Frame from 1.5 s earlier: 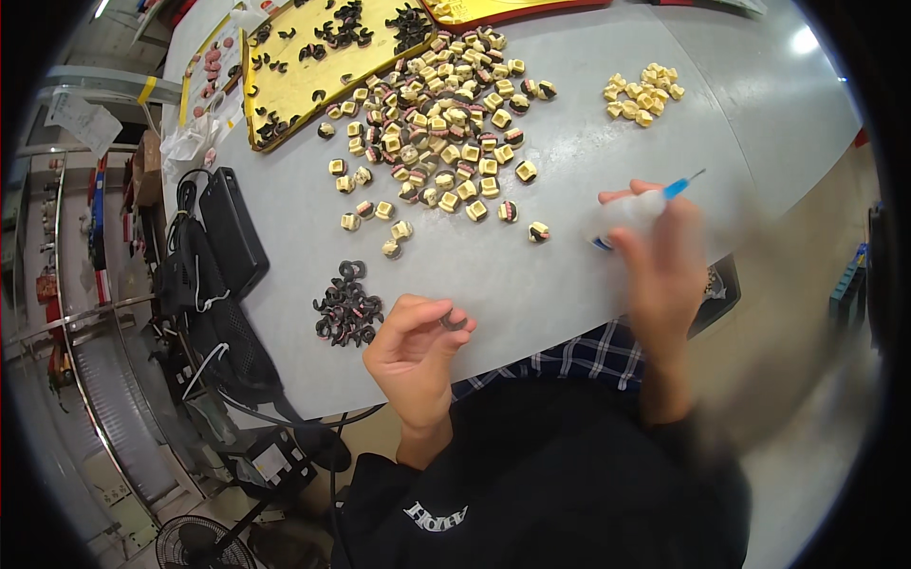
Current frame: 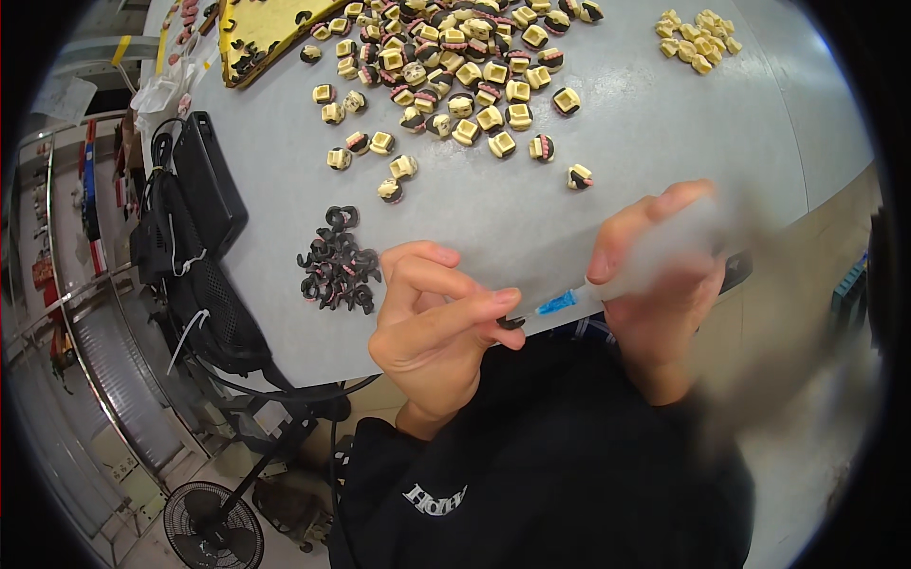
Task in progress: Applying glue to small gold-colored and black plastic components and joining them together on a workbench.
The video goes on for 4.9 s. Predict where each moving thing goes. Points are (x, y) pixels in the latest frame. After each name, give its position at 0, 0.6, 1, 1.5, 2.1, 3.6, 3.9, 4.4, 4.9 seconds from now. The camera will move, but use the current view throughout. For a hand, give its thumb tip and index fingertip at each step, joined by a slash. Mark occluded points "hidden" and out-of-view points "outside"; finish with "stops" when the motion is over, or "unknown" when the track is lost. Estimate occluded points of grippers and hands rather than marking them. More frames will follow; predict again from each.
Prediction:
small glue bottle with blue nozzle: (655, 253) (657, 252) (659, 252) (661, 252) (663, 252) (777, 141) (779, 116) stops
small black curved plastic piece: (511, 323) (511, 327) (510, 327) (512, 326) (514, 321) (489, 285) (487, 282) (500, 295) (506, 290)
small gold-colored plastic piece: hidden hidden hidden hidden hidden hidden hidden (703, 87) (572, 258)
left hand: (519, 318)/(516, 297) (524, 327)/(518, 298) (526, 330)/(516, 299) (527, 331)/(517, 300) (532, 327)/(519, 292) (510, 296)/(485, 265) (513, 288)/(484, 259) (520, 307)/(493, 277) (522, 300)/(498, 269)

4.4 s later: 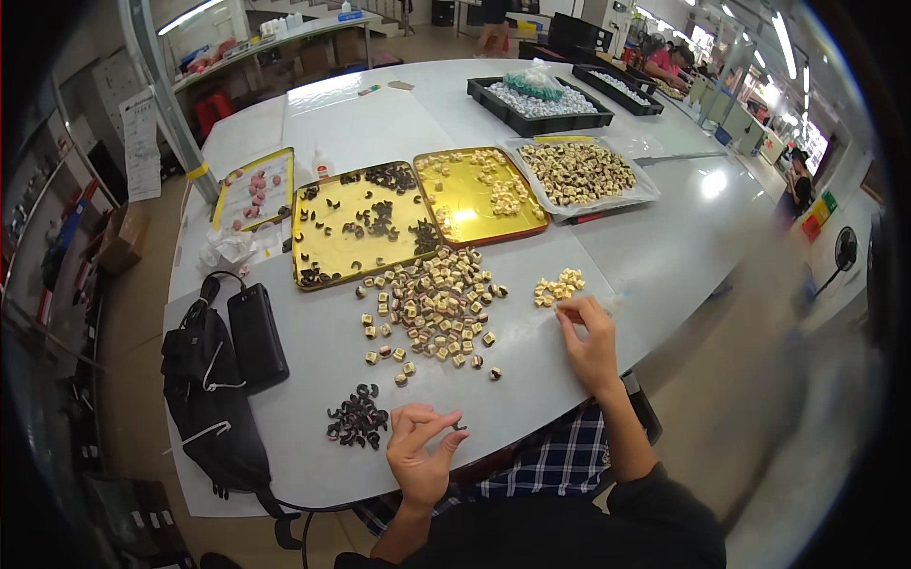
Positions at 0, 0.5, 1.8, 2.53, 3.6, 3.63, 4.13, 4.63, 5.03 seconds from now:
small black curved plastic piece: (460, 427) (463, 422) (485, 426) (483, 416) (481, 414) (481, 415) hidden hidden hidden
small gold-colored plastic piece: (558, 312) (495, 405) (491, 428) (490, 413) (484, 417) (485, 418) (479, 418) (468, 416) (476, 416)
left hand: (471, 434)/(456, 416) (471, 430)/(460, 409) (485, 446)/(469, 422) (462, 432)/(453, 415) (476, 435)/(465, 419) (476, 434)/(465, 419) (470, 425)/(468, 411) (468, 428)/(463, 417) (462, 445)/(463, 434)
right hand: (561, 319)/(562, 310) (500, 408)/(502, 395) (492, 428)/(472, 399) (494, 413)/(476, 409) (491, 427)/(477, 402) (489, 429)/(478, 403) stops

